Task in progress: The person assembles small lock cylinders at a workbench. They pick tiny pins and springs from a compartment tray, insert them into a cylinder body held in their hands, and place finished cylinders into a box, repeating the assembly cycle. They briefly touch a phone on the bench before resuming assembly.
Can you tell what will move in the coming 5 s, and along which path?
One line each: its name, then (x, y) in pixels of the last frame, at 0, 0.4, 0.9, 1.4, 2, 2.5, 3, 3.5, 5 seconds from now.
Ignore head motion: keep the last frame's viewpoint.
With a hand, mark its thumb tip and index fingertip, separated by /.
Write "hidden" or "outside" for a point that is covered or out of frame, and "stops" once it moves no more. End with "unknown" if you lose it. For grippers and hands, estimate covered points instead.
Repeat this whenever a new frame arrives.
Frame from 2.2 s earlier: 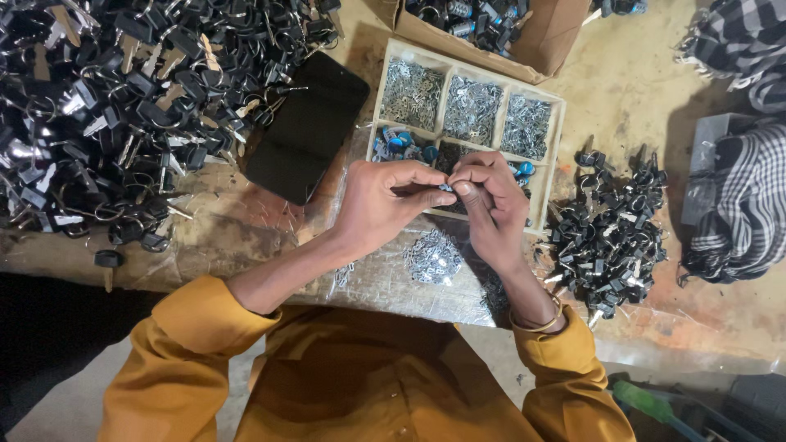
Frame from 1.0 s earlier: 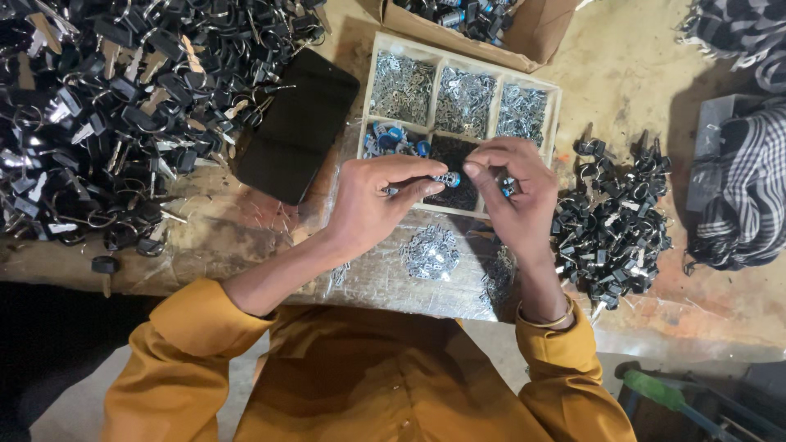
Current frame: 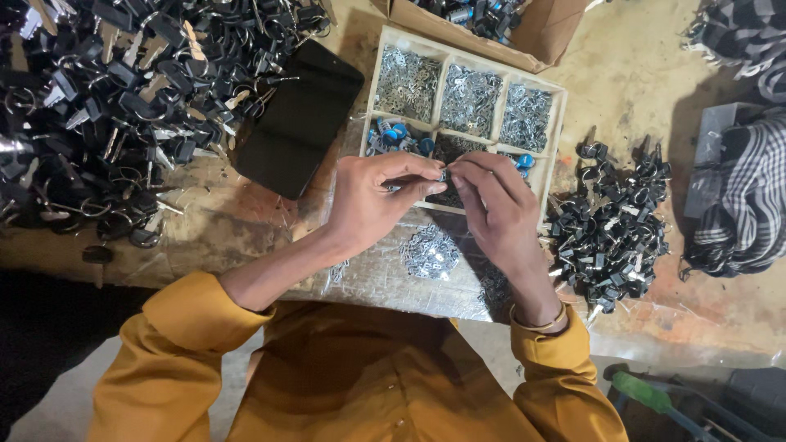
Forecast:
blue-capped metal lock cylinder: (442, 176) (450, 173) (450, 174) (447, 177) (449, 172) (429, 217) (397, 306) (410, 303) (415, 304)
left hand: (435, 185)/(436, 172) (436, 184)/(436, 174) (435, 185)/(436, 175) (437, 187)/(437, 174) (434, 182)/(435, 170) (417, 225)/(412, 213) (389, 316)/(387, 298) (400, 315)/(399, 300) (401, 317)/(402, 308)
right hand: (456, 176)/(458, 167) (470, 171)/(465, 152) (468, 163)/(470, 159) (457, 174)/(461, 166) (506, 227)/(510, 218) (453, 288)/(467, 277) (442, 329)/(434, 323) (426, 310)/(434, 298) (423, 317)/(433, 309)

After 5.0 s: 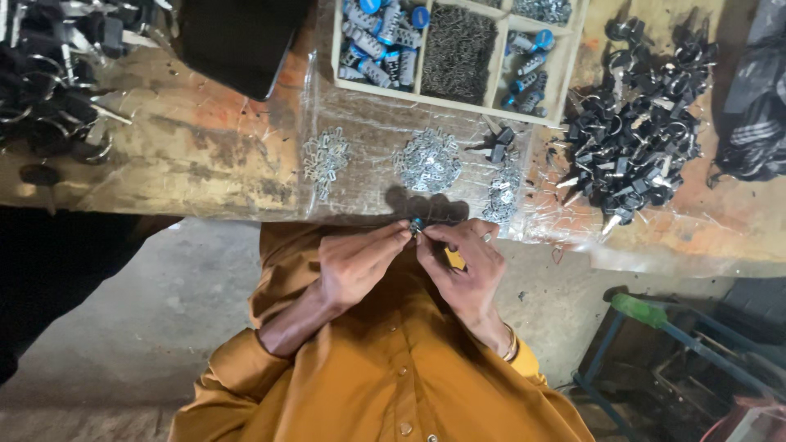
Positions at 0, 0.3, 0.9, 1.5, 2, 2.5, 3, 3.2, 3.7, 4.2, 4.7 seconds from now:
blue-capped metal lock cylinder: (415, 226) (422, 238) (396, 224) (405, 219) (413, 225) (399, 223) (399, 221) (403, 221) (409, 220) (392, 221) (396, 219)
left hand: (400, 241)/(401, 230) (409, 253)/(410, 241) (383, 236)/(384, 223) (394, 233)/(392, 217) (401, 240)/(402, 229) (384, 234)/(386, 221) (384, 233)/(387, 220) (390, 234)/(388, 219) (391, 237)/(395, 225) (381, 233)/(378, 218) (390, 231)/(384, 216)
right hand: (424, 240)/(434, 230) (457, 230)/(458, 217) (451, 243)/(456, 231) (422, 229)/(435, 215) (429, 247)/(426, 232) (453, 238)/(496, 194) (443, 248)/(442, 241) (442, 247)/(447, 237) (416, 238)/(427, 223) (417, 229)/(430, 208) (423, 236)/(429, 231)

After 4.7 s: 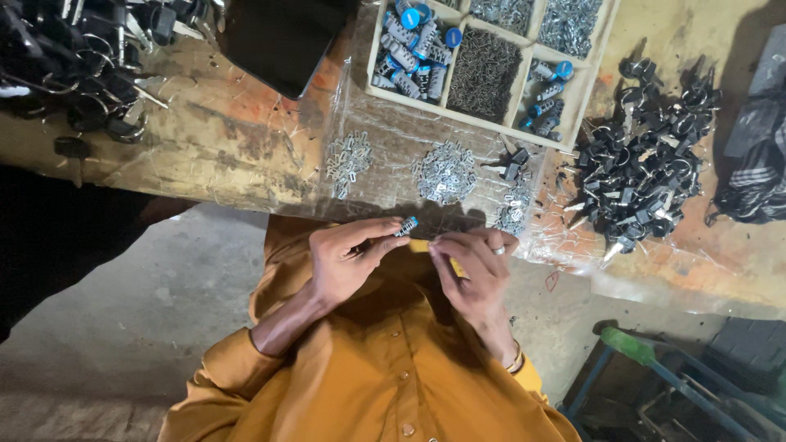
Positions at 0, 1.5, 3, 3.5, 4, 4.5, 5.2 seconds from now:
blue-capped metal lock cylinder: (405, 227) (403, 225) (408, 223) (412, 229) (417, 236) (423, 241) hidden
black-headed keys on a ring: (513, 162) (513, 162) (513, 162) (513, 162) (561, 216) (450, 243) hidden
left hand: (399, 239)/(394, 223) (394, 235)/(390, 222) (388, 238)/(393, 224) (411, 261)/(419, 249) (413, 244)/(412, 228) (416, 246)/(417, 231) (420, 235)/(411, 216)
right hand: (429, 247)/(436, 242) (423, 244)/(448, 207) (412, 241)/(426, 223) (413, 267)/(429, 250) (548, 220)/(563, 210) (442, 244)/(446, 228) unknown

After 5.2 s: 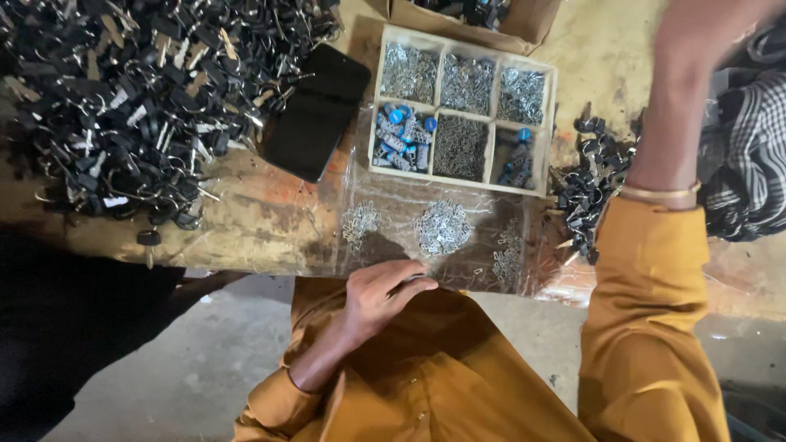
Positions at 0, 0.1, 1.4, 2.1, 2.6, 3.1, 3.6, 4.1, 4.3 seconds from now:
left hand: (431, 285)/(420, 269) (430, 285)/(420, 268) (466, 188)/(475, 182) (512, 160)/(537, 149) (456, 163)/(458, 141) (451, 168)/(454, 147) (449, 173)/(449, 151) (453, 177)/(450, 155) (454, 178)/(452, 154)

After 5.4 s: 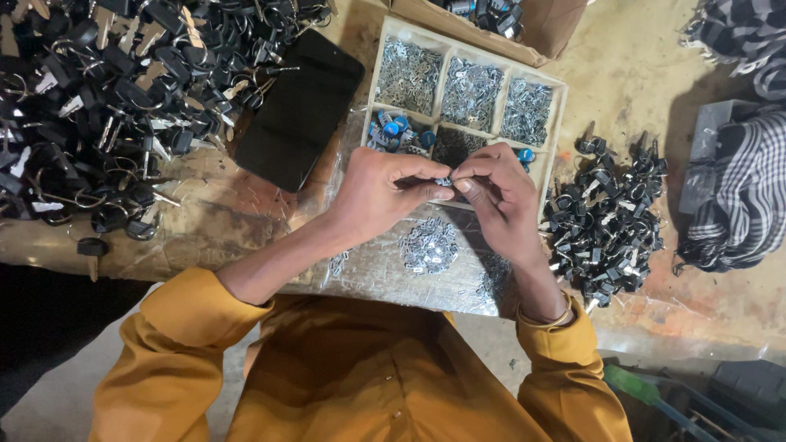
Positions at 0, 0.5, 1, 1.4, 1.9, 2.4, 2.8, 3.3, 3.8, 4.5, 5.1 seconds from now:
right hand: (458, 183)/(458, 172) (460, 179)/(465, 171) (457, 180)/(460, 171) (473, 172)/(473, 162) (461, 190)/(458, 175) (471, 202)/(460, 180) (483, 167)/(480, 149) (474, 165)/(482, 164) (459, 175)/(460, 164) stops

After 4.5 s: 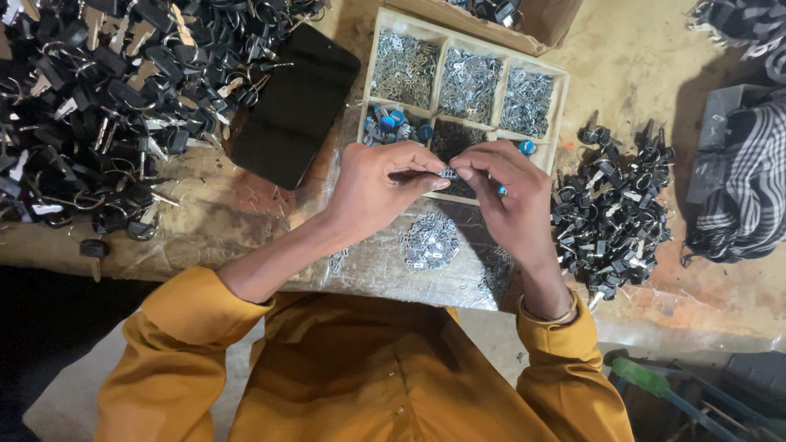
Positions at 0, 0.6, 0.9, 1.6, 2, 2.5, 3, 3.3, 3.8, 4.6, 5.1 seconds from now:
blue-capped metal lock cylinder: (447, 173) (449, 170) (448, 168) (444, 171) (448, 166) (444, 175) (396, 283) (397, 291) (399, 285) (350, 276) (351, 274)
left hand: (442, 184)/(441, 167) (436, 180)/(435, 167) (433, 177)/(432, 168) (435, 180)/(434, 167) (433, 176)/(434, 165) (434, 178)/(433, 168) (389, 292)/(390, 267) (390, 302)/(389, 282) (389, 296)/(390, 281) (340, 288)/(339, 272) (347, 291)/(340, 272)
right hand: (461, 170)/(459, 158) (464, 170)/(461, 160) (473, 160)/(479, 151) (461, 176)/(460, 163) (478, 172)/(479, 161) (496, 242)/(500, 232) (450, 305)/(456, 295) (447, 316)/(450, 309) (416, 292)/(431, 277) (384, 258)/(377, 233) (381, 296)/(387, 274)

